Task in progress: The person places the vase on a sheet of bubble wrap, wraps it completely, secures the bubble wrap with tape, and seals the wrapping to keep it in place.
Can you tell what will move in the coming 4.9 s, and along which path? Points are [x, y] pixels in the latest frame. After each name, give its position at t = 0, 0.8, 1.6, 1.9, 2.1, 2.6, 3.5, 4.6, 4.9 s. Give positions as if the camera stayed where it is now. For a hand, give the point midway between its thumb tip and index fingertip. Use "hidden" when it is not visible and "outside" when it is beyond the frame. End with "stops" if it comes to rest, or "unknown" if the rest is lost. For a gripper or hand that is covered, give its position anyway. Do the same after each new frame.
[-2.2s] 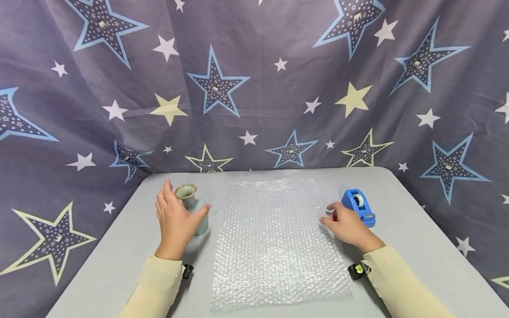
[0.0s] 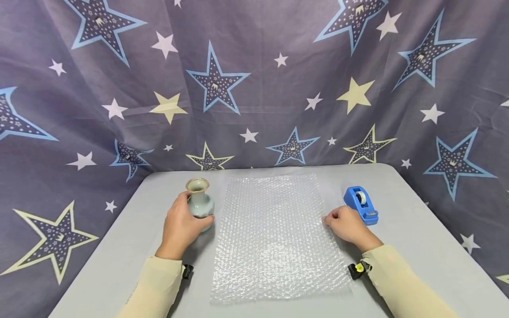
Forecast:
pale green ceramic vase: [200, 204] [215, 183] [234, 190] [239, 194] [243, 198] [254, 207] [272, 226] [285, 246] [287, 250]
left hand: [197, 203] [211, 186] [225, 195] [230, 199] [234, 202] [243, 211] [260, 227] [272, 246] [272, 250]

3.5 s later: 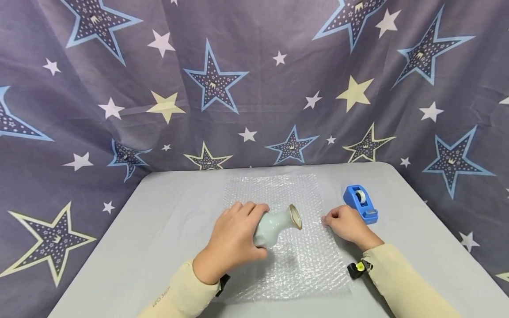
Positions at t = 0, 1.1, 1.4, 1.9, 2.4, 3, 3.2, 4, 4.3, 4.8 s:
pale green ceramic vase: [271, 227] [285, 247] [287, 251] [288, 258] [290, 263] [292, 267] stops
left hand: [259, 227] [271, 247] [272, 250] [273, 258] [274, 265] [275, 268] [275, 269] [277, 274] [276, 268] [277, 262]

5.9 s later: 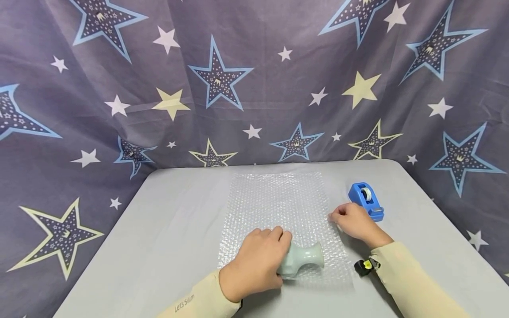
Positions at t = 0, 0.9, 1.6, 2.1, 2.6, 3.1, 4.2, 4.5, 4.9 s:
pale green ceramic vase: [296, 259] [295, 255] [292, 252] [291, 249] stops
left hand: [275, 260] [275, 256] [276, 253] [275, 250] [274, 249] [274, 248] [272, 246] [272, 244] [271, 242]
right hand: [323, 217] [312, 216] [305, 234] [291, 253] [282, 257] [282, 257] [281, 251] stops

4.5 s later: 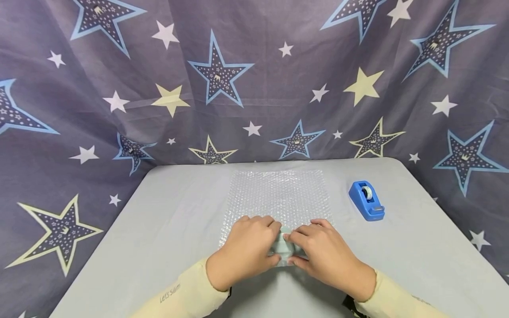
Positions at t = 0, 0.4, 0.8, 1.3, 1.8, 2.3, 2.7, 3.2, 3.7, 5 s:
pale green ceramic vase: [288, 247] [288, 246] [289, 244] [289, 242] [288, 240] [288, 240] [288, 239] [289, 238] stops
right hand: [280, 250] [280, 247] [282, 245] [282, 243] [281, 241] [280, 240] [280, 238] [281, 236] [280, 235] [279, 230]

